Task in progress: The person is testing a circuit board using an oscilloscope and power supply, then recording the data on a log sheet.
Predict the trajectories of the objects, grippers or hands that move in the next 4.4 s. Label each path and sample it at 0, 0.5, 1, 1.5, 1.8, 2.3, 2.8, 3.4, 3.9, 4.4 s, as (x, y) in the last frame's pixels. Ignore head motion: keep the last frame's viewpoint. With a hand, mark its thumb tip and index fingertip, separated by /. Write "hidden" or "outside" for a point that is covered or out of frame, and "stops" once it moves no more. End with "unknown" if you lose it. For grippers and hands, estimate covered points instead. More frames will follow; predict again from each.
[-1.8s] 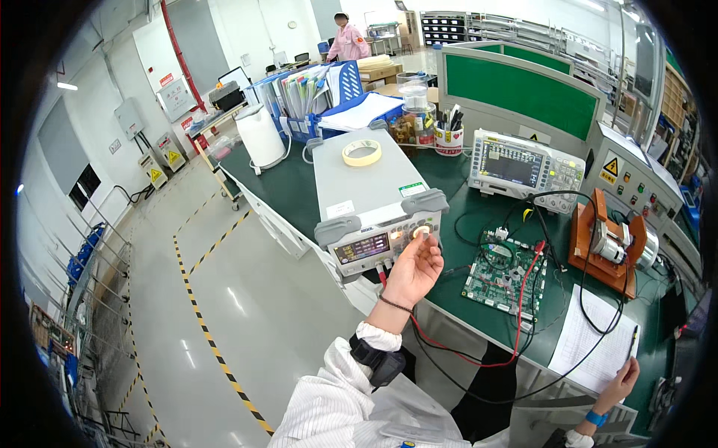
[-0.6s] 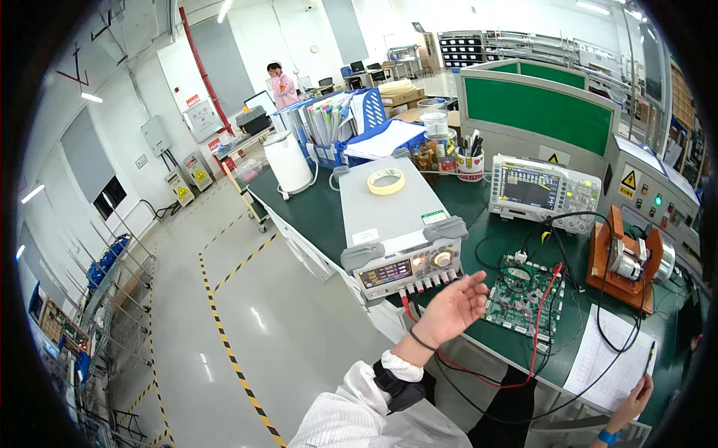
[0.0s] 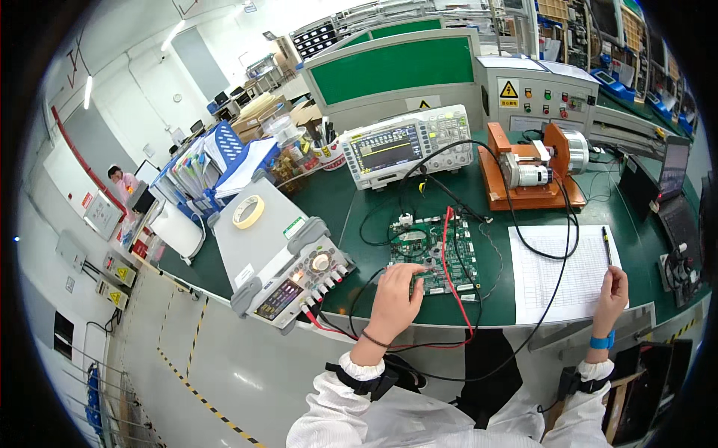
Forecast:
left hand: (418, 281)/(418, 269) (439, 268)/(438, 254) (441, 269)/(441, 261) (439, 274)/(434, 259) (436, 278)/(430, 266) (440, 277)/(439, 266) (363, 274)/(377, 266) (320, 267)/(337, 259) (401, 276)/(406, 267) (432, 268)/(430, 247)

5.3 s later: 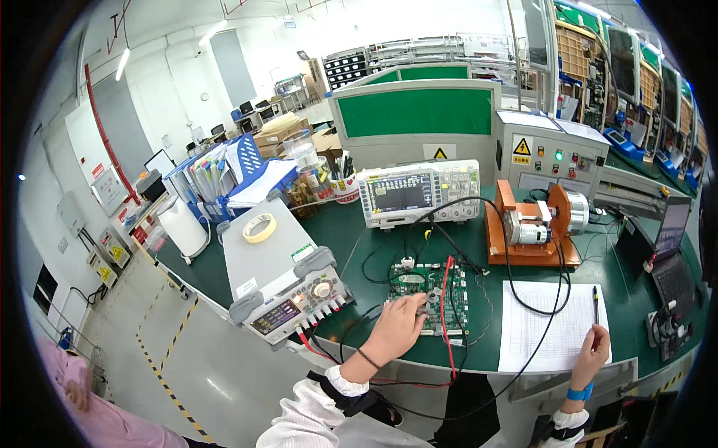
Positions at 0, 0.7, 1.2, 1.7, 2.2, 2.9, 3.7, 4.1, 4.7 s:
left hand: (423, 318)/(423, 297) (437, 323)/(427, 305) (416, 319)/(416, 306) (323, 290)/(340, 285) (327, 288)/(340, 285) (435, 311)/(433, 293) (441, 310)/(432, 298) stops

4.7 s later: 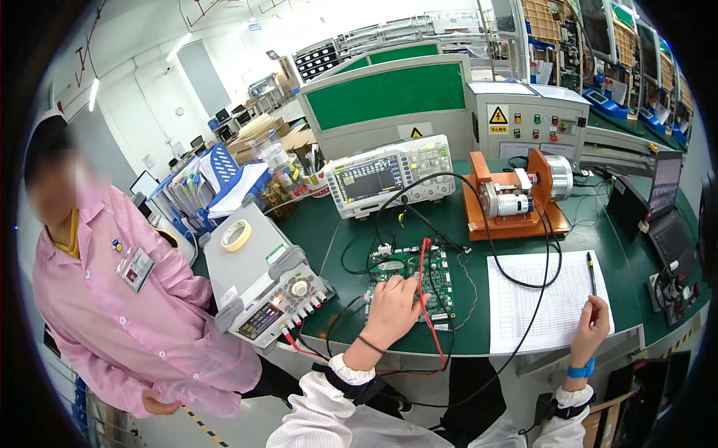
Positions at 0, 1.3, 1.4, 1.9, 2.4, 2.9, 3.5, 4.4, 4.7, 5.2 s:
left hand: (427, 298)/(416, 285) (414, 302)/(407, 297) (414, 302)/(408, 298) (419, 302)/(409, 300) (420, 305)/(409, 301) (414, 302)/(409, 295) (419, 300)/(416, 284) (428, 301)/(419, 283) (428, 301)/(419, 284) (424, 301)/(416, 288)

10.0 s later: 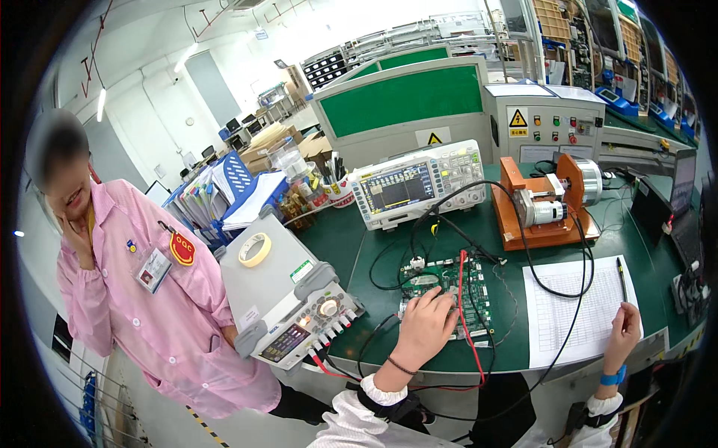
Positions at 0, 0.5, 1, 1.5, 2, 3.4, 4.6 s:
black and yellow pen: (622, 280) (622, 280) (622, 280) (622, 280) (622, 280) (622, 280) (636, 288)
left hand: (455, 313)/(451, 305) (464, 312)/(452, 297) (447, 315)/(443, 305) (330, 305)/(348, 294) (330, 306)/(346, 298) (556, 370)/(562, 343) (551, 366)/(553, 349)
right hand: (623, 310)/(622, 305) (623, 307)/(622, 302) (623, 302)/(622, 296) (625, 299)/(625, 292) (624, 298)/(623, 293) (613, 297)/(626, 301) (625, 283)/(619, 285)

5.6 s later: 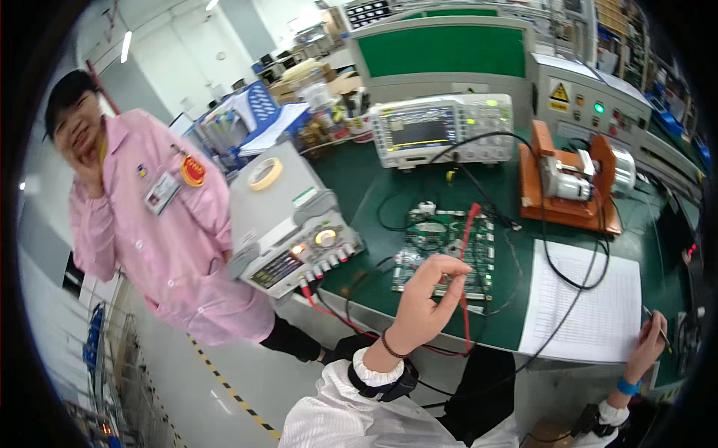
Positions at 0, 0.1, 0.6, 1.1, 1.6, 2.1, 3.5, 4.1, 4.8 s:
left hand: (462, 282)/(466, 272) (438, 293)/(442, 283) (384, 291)/(384, 280) (435, 252)/(445, 232) (451, 253)/(456, 242) (444, 250)/(447, 245) (463, 252)/(462, 246) stops

